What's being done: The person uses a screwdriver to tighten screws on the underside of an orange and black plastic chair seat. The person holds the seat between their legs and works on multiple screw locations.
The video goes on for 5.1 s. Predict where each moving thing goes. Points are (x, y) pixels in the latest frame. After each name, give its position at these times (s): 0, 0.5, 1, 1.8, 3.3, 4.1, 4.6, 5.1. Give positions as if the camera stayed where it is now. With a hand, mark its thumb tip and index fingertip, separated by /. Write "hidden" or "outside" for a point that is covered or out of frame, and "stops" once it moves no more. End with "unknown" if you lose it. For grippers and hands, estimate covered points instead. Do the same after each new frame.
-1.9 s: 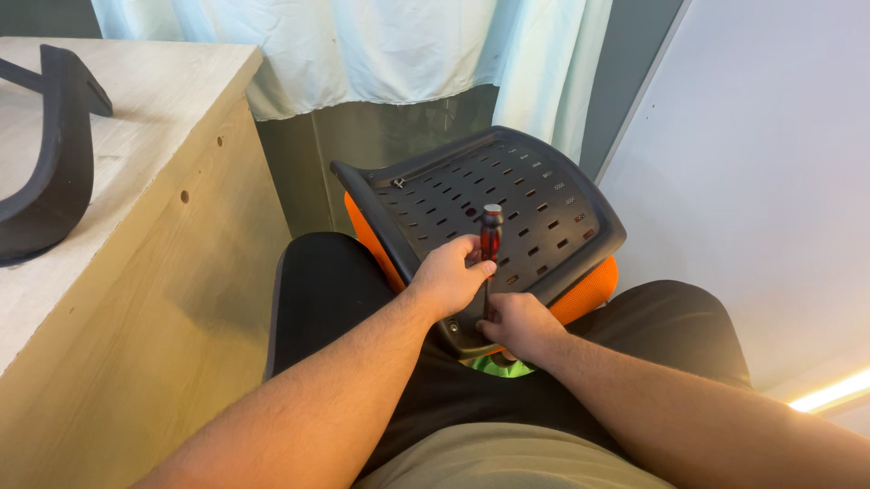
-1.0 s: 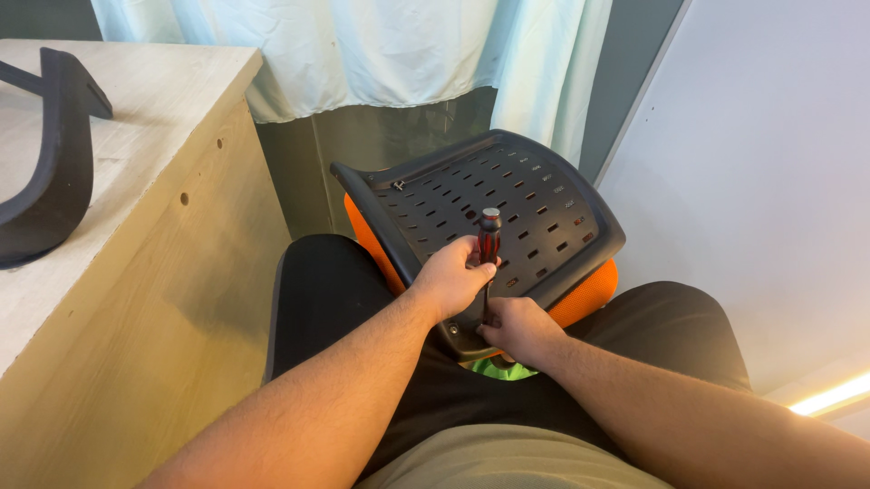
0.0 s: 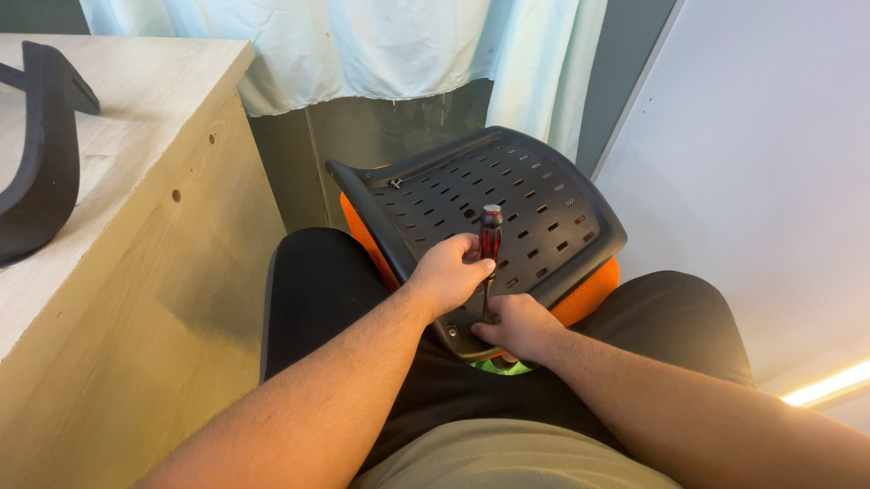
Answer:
red and black screwdriver: (489, 247) (489, 248) (478, 251) (501, 260) (497, 264) (496, 261) (497, 258) (500, 265)
left hand: (495, 265)/(493, 251) (500, 266)/(496, 257) (496, 270)/(484, 253) (500, 279)/(494, 261) (503, 282)/(497, 266) (505, 279)/(499, 261) (501, 276)/(499, 261) (500, 276)/(504, 266)
right hand: (479, 332)/(495, 330) (484, 333)/(487, 325) (480, 331)/(497, 331) (506, 223)/(493, 217) (513, 225)/(506, 231) (510, 222)/(504, 222) (511, 226)/(500, 226) (517, 230)/(502, 228)

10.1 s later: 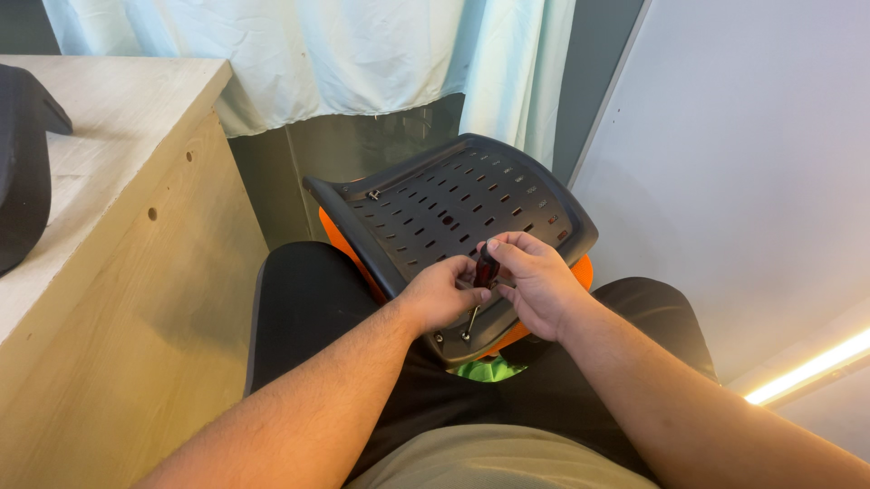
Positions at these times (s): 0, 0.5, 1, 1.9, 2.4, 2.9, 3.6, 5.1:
red and black screwdriver: (484, 274) (486, 277) (488, 278) (486, 273) (488, 275) (492, 280) (488, 274) (541, 262)
left hand: (487, 296)/(481, 279) (488, 297)/(484, 278) (489, 295)/(489, 279) (488, 292)/(488, 275) (486, 295)/(484, 281) (490, 302)/(484, 284) (485, 291)/(481, 277) (474, 279)/(481, 264)
right hand: (498, 237)/(489, 239) (499, 242)/(489, 246) (501, 246)/(490, 248) (501, 245)/(489, 237) (501, 244)/(492, 239) (505, 247)/(488, 246) (493, 255)/(487, 242) (524, 268)/(528, 253)

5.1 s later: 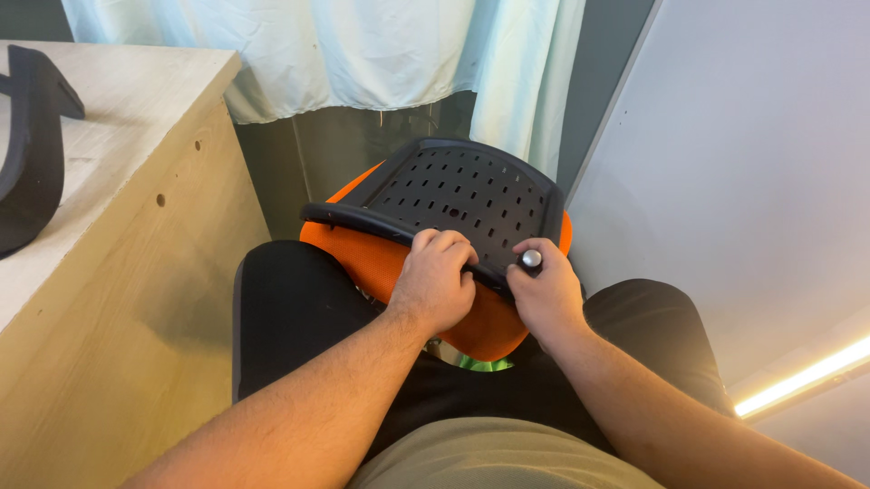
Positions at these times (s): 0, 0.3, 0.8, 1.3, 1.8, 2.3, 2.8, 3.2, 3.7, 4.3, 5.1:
red and black screwdriver: (530, 262) (527, 263) (504, 272) (440, 251) (407, 240) (501, 233) (495, 251) (490, 261) (489, 267) (493, 261) (484, 264)
orange and black chair seat: (446, 231) (439, 231) (436, 231) (411, 231) (415, 231) (422, 234) (423, 236) stops
left hand: (464, 278)/(471, 264) (441, 276)/(447, 243) (440, 268)/(433, 245) (398, 264)/(394, 229) (365, 262)/(343, 238) (460, 290)/(432, 289) (473, 294)/(459, 297) (409, 323)/(436, 282) (407, 310)/(419, 299) (459, 291)/(458, 290) (457, 286)/(459, 284)
right hand: (513, 268)/(517, 253) (514, 267)/(523, 250) (492, 278)/(498, 257) (432, 264)/(428, 239) (405, 256)/(402, 228) (495, 243)/(500, 223) (489, 256)/(495, 238) (486, 263)/(492, 249) (486, 268)/(495, 257) (490, 261)/(497, 254) (481, 265)/(487, 255)

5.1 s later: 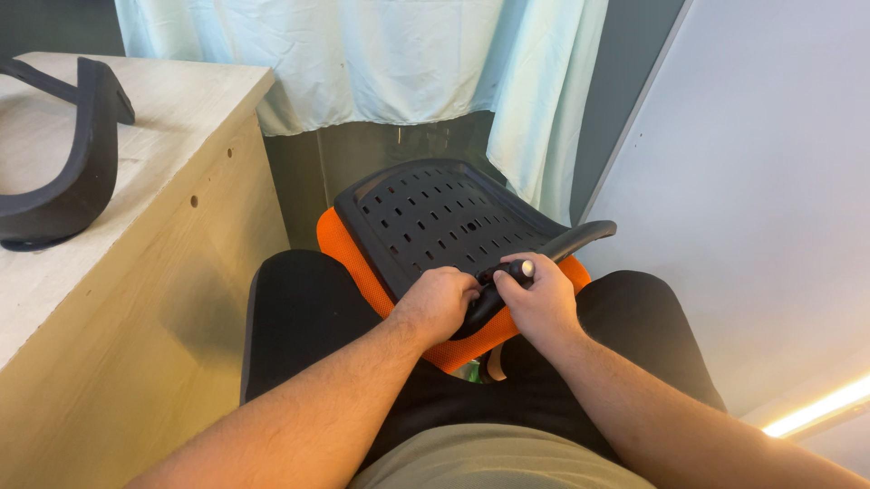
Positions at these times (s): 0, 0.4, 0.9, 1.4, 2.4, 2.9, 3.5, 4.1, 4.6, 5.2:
red and black screwdriver: (503, 273) (505, 273) (502, 274) (504, 272) (499, 272) (517, 228) (519, 258) (507, 265) (504, 266) (514, 246)
right hand: (499, 274)/(506, 265) (502, 275)/(509, 263) (500, 275)/(506, 265) (501, 275)/(508, 264) (499, 270)/(503, 262) (529, 208)/(537, 184) (526, 244)/(536, 230) (515, 251)/(529, 241) (512, 254)/(524, 243) (523, 228)/(542, 201)

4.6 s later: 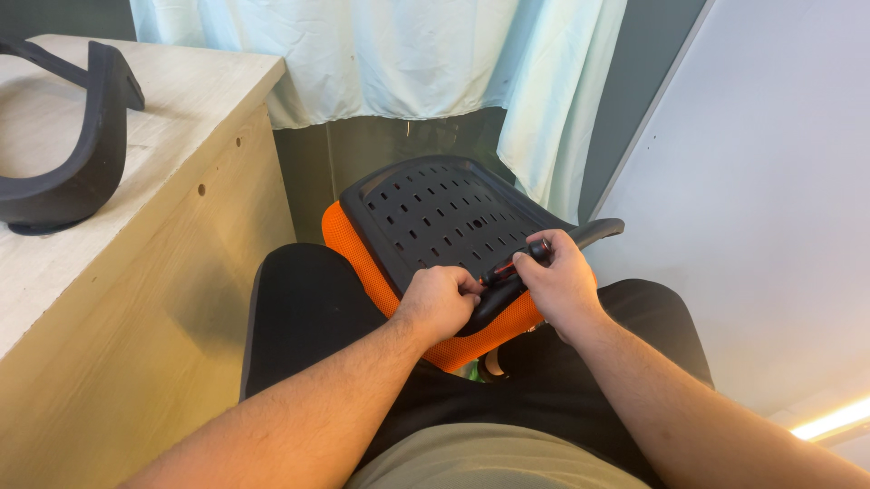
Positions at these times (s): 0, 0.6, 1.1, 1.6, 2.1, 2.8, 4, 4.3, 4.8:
red and black screwdriver: (510, 266) (521, 246) (523, 216) (516, 222) (501, 222) (495, 228) (501, 233) stops
left hand: (476, 300)/(480, 293) (480, 298)/(474, 291) (474, 298)/(477, 295) (477, 304)/(476, 300) (478, 308)/(471, 303) (484, 307)/(480, 302) (488, 313)/(485, 307) (495, 322)/(483, 317) (494, 324)/(480, 319)
right hand: (518, 254)/(531, 244) (530, 228)/(550, 202) (539, 189)/(546, 149) (526, 194)/(530, 155) (515, 190)/(508, 152) (496, 200)/(492, 164) (510, 188)/(498, 164) (503, 194)/(498, 168) (515, 189)/(500, 163)

